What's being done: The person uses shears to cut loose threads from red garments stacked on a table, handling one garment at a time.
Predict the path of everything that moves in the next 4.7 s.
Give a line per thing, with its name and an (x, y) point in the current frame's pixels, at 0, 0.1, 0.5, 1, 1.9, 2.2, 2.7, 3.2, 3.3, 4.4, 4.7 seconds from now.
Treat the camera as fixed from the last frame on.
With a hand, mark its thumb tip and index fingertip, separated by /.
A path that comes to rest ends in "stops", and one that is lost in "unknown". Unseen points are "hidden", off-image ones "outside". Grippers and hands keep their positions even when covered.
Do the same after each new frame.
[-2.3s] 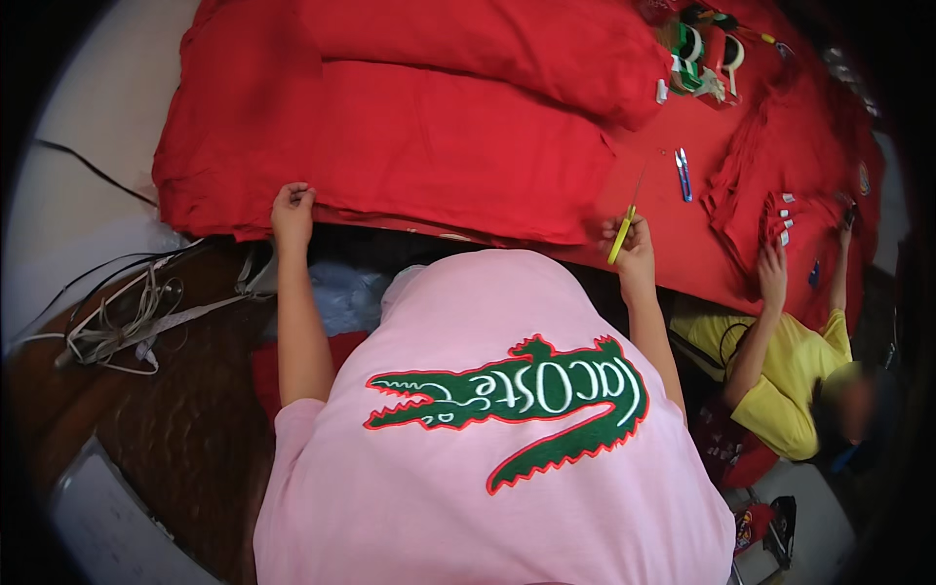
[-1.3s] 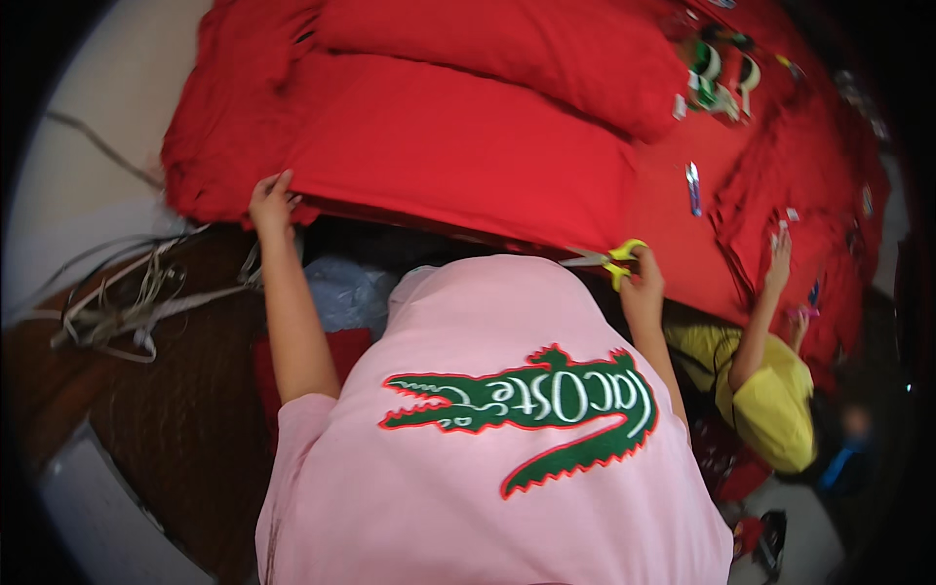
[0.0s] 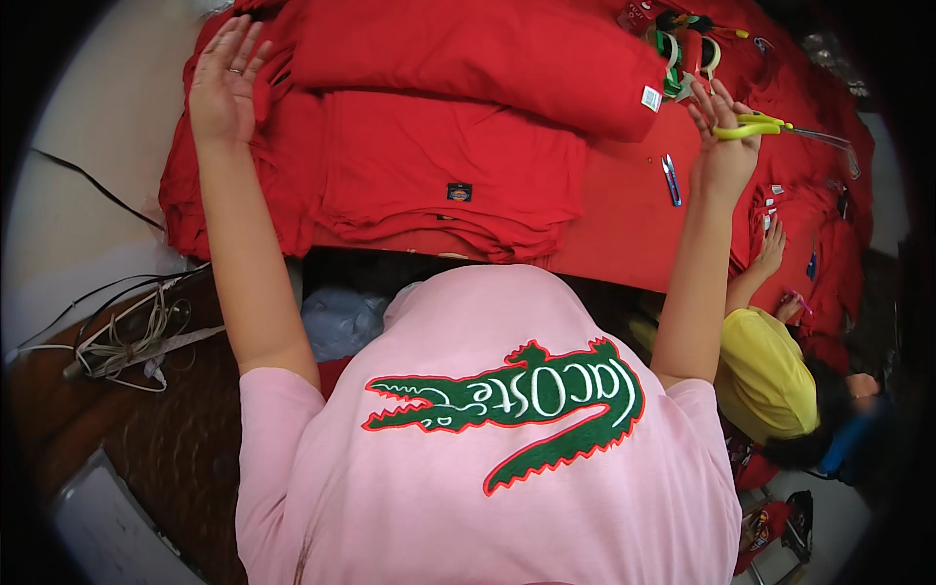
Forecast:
yellow-handled shears: (775, 127) (723, 135) (597, 191) (663, 234) (646, 223) stops
stack of red T-shirts: (453, 154) (453, 154) (453, 154) (453, 154) (465, 137) (456, 140) (464, 226) (464, 178) (459, 168) (464, 139) (460, 148)
red T-shirt: (468, 58) (468, 58) (468, 58) (468, 58) (468, 58) (468, 58) (468, 58) (468, 58) (449, 149) (443, 117) (436, 128)
left hand: (225, 39)/(235, 21) (270, 67)/(278, 55) (311, 205)/(310, 203) (355, 139)/(324, 140) (389, 146)/(401, 146) (371, 134)/(393, 125) (381, 329)/(386, 285) (345, 269)/(317, 251) (336, 240)/(308, 222) (312, 185)/(327, 190) (352, 177)/(376, 186)
right hand: (720, 98)/(734, 100) (678, 136)/(691, 131) (583, 208)/(595, 204) (649, 250)/(666, 258) (558, 153)/(571, 150) (533, 143)/(510, 150) (568, 275)/(559, 262) (619, 237)/(644, 229) (620, 211)/(642, 206) (593, 151)/(613, 173) (557, 169)/(560, 180)

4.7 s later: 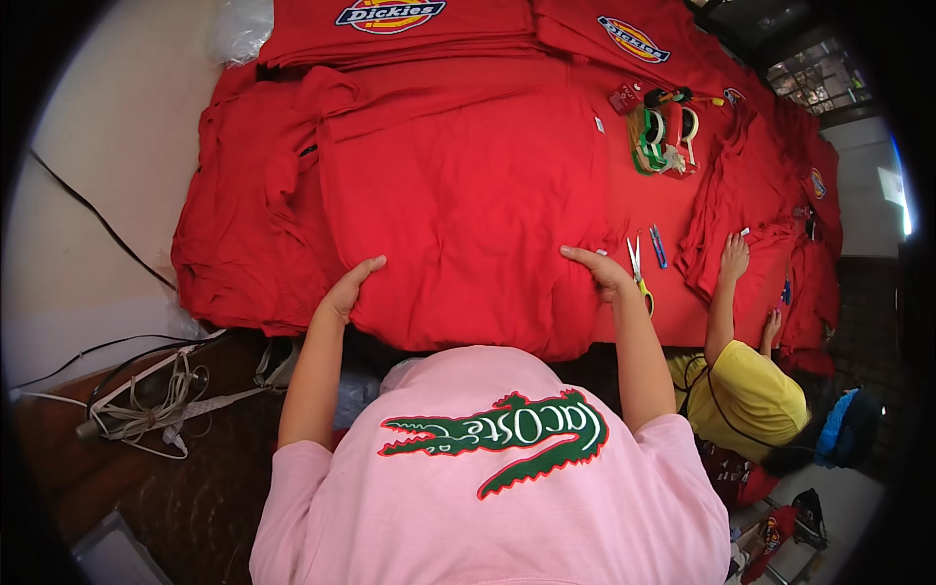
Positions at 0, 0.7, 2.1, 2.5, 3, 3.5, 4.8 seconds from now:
yellow-handled shears: (639, 279) (639, 279) (639, 279) (635, 279) (623, 297) (573, 269) (615, 291)
stack of red T-shirts: (468, 227) (475, 159) (454, 216) stops
red T-shirt: hidden hidden (452, 208) (452, 208) (452, 208) (449, 210) (464, 228)
left hand: (380, 258)/(397, 266) (131, 396)/(134, 328) (550, 365)/(550, 356) (414, 355)/(416, 346) (321, 310)/(323, 301) (302, 275)/(288, 261) (480, 320)/(475, 298)
right hand: (563, 249)/(561, 255) (831, 119)/(809, 92) (646, 123)/(634, 105) (629, 303)/(647, 299) (625, 305)/(624, 308) (587, 294)/(576, 283) (610, 313)/(607, 314)

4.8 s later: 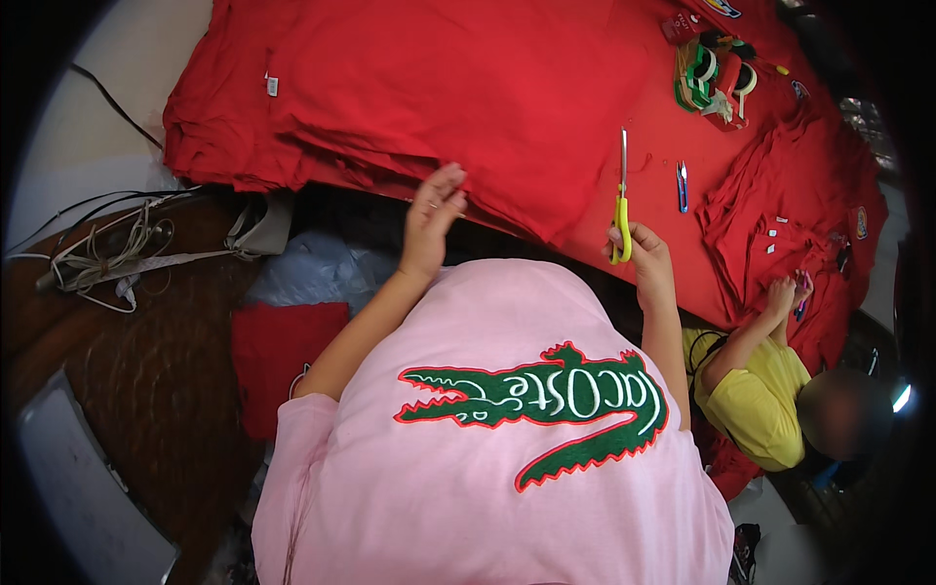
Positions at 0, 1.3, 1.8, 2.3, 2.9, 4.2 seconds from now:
yellow-handled shears: (622, 202) (601, 242) (592, 242) (570, 220) (546, 206) (609, 76)
red T-shirt: (461, 95) (486, 89) (478, 89) (477, 83) (468, 76) (457, 68)
left hand: (458, 198)/(458, 173) (527, 210)/(495, 150) (508, 198)/(482, 148) (513, 198)/(470, 138) (492, 187)/(439, 135) (314, 84)/(318, 79)
right hand: (612, 232)/(609, 234) (580, 254)/(590, 230) (572, 254)/(584, 239) (560, 238)/(572, 223) (548, 220)/(558, 204) (616, 143)/(612, 122)

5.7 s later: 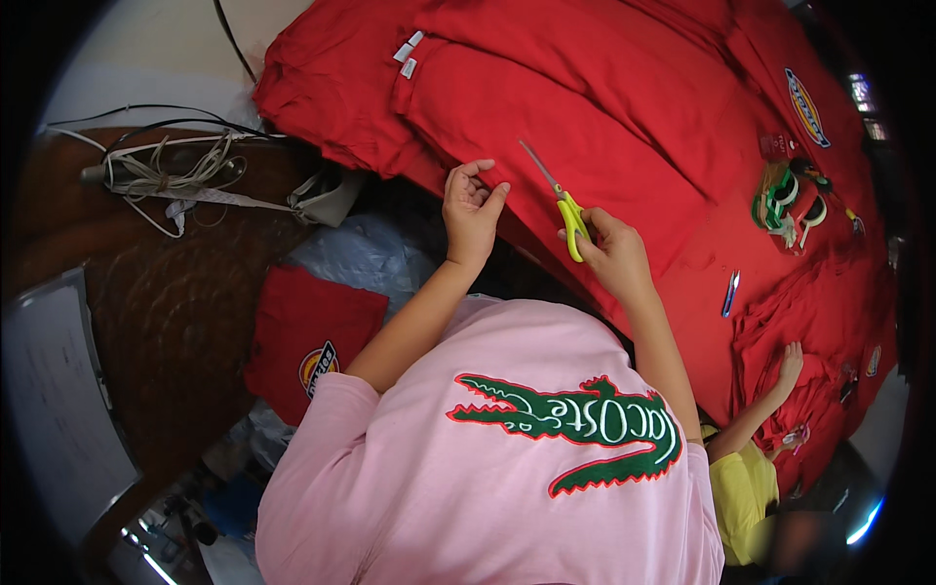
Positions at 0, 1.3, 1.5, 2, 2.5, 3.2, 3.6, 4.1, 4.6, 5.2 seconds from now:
yellow-handled shears: (563, 199) (541, 202) (534, 194) (538, 198) (520, 176) (506, 162) (493, 154) (487, 149) (489, 150) (546, 133)
red T-shirt: (556, 158) (553, 150) (552, 150) (556, 149) (555, 146) (563, 140) (561, 138) (559, 137) (561, 134) (551, 139)
left hand: (506, 187)/(492, 161) (500, 177)/(468, 133) (499, 179)/(468, 131) (490, 170)/(465, 130) (485, 161)/(456, 115) (471, 150)/(441, 102) (456, 137)/(427, 97) (452, 139)/(417, 96) (443, 125)/(415, 92) (436, 122)/(406, 92)
right hand: (575, 234)/(583, 226) (559, 237)/(567, 222) (551, 227)/(567, 214) (551, 230)/(563, 223) (534, 210)/(551, 201) (520, 194)/(536, 186) (507, 186)/(525, 176) (502, 182)/(521, 170) (504, 179)/(519, 171) (536, 143)/(549, 155)

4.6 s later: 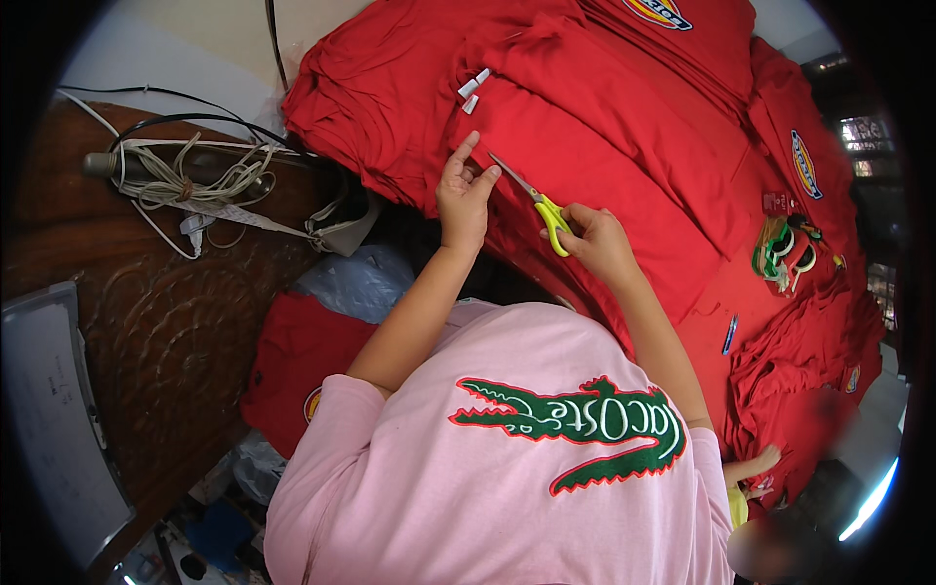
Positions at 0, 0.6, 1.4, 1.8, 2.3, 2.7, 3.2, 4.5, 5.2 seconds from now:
yellow-handled shears: (541, 203) (597, 192) (726, 328) (754, 319) (668, 330) (684, 338) (783, 318) (692, 340) (668, 329)
red T-shirt: (588, 184) (577, 188) (574, 205) (578, 206) (578, 206) (577, 218) (615, 181) (630, 141) (630, 141)
red T-shirt: hidden hidden hidden hidden hidden hidden (604, 250) (604, 250) (634, 256)
left hand: (502, 173)/(474, 133) (492, 169)/(462, 131) (450, 63)/(448, 56) (513, 99)/(515, 84) (447, 161)/(448, 154) (442, 120)/(438, 121) (465, 33)/(462, 35) (525, 254)/(529, 252) (607, 288)/(598, 278)
right hand: (555, 233)/(567, 226) (589, 202)/(597, 213) (695, 338)/(702, 329) (727, 316)/(730, 314) (649, 341)/(658, 340) (661, 349)/(670, 349) (758, 317)/(760, 306) (674, 347)/(665, 350) (662, 356)/(664, 352)

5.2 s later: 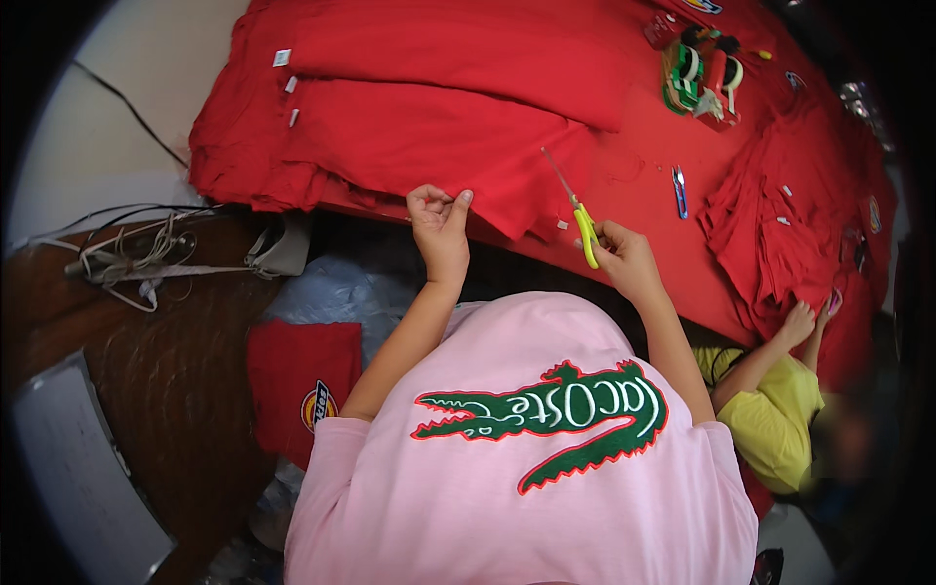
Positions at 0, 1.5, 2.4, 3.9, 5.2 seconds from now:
yellow-handled shears: (578, 209) (520, 201) (508, 196) (521, 153) (588, 69)
red T-shirt: (446, 146) (442, 129) (430, 130) (379, 149) (338, 96)
left hand: (468, 193)/(452, 189) (483, 195)/(451, 149) (470, 194)/(428, 149) (344, 159)/(344, 146) (224, 109)/(233, 94)
right hand: (582, 241)/(589, 238) (544, 237)/(553, 220) (538, 224)/(542, 215) (505, 200)/(512, 189) (562, 98)/(572, 89)

